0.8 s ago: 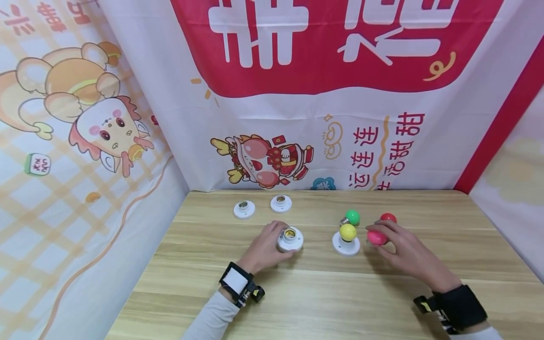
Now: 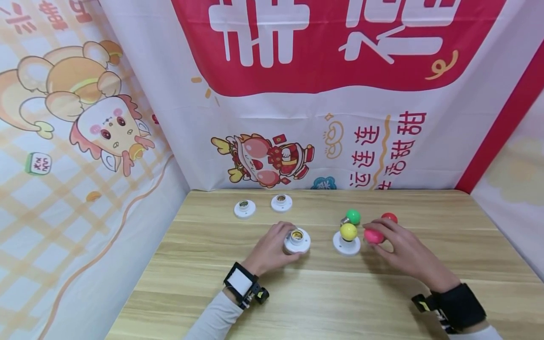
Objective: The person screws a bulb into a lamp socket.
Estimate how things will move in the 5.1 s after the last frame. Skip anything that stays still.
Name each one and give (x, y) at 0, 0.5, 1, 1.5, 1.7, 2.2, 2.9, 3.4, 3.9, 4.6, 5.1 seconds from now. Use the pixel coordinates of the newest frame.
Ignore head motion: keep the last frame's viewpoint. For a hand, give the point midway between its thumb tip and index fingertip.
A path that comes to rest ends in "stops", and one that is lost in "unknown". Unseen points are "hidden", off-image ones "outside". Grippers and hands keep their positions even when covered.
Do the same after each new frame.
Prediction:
white round lamp socket: (298, 240) (305, 241) (311, 242) (317, 241) (320, 241) (324, 240) (328, 240) (328, 242) stops
pink light bulb: (373, 235) (366, 232) (356, 231) (353, 230) (352, 229) (347, 226) (341, 226) (336, 229) (335, 230) stops
left hand: (295, 241) (304, 242) (309, 243) (316, 243) (318, 242) (322, 241) (326, 241) stops
right hand: (361, 237) (355, 235) (344, 233) (341, 233) (340, 232) (336, 229) (330, 229) (326, 232) stops

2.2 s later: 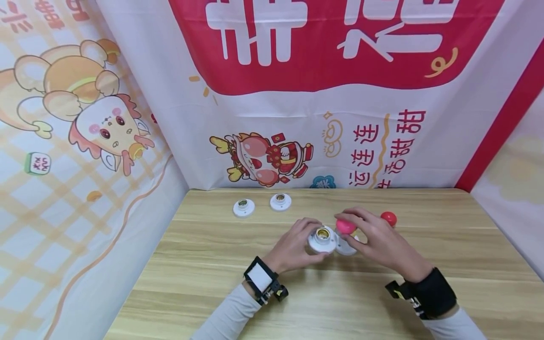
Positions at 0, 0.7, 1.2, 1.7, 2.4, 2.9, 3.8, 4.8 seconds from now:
pink light bulb: (345, 226) (338, 225) (334, 228) stops
right hand: (333, 228) (328, 229) (324, 231) stops

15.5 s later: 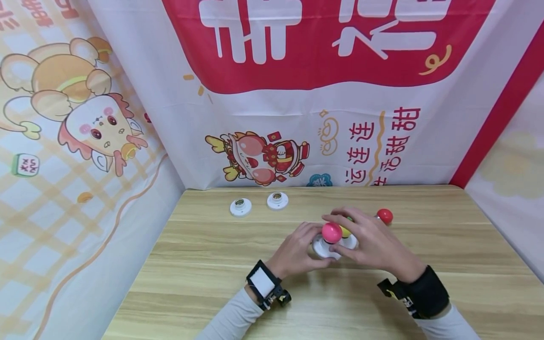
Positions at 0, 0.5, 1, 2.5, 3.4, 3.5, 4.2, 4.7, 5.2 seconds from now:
white round lamp socket: (327, 246) (327, 247) (328, 247) (326, 245) (324, 245) (324, 245) (321, 243) (317, 240) (317, 238)
pink light bulb: (332, 232) (332, 233) (332, 234) (331, 231) (327, 231) (326, 231) (324, 229) (321, 226) (320, 224)
left hand: (328, 244) (327, 244) (328, 244) (327, 242) (324, 242) (324, 243) (323, 241) (321, 236) (318, 236)
right hand: (323, 234) (326, 236) (325, 238) (321, 235) (319, 235) (319, 234) (316, 231) (310, 229) (312, 227)

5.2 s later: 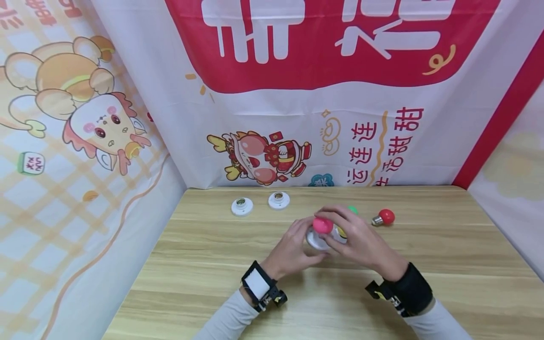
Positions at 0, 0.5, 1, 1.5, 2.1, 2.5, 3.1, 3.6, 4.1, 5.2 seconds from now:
left hand: (320, 236) (314, 236) (310, 235) (311, 235) (310, 238) (310, 239) (308, 241) (295, 227) (286, 212) (276, 203)
right hand: (314, 227) (313, 226) (314, 225) (315, 226) (314, 228) (314, 228) (315, 226) (328, 220) (348, 215) (376, 215)

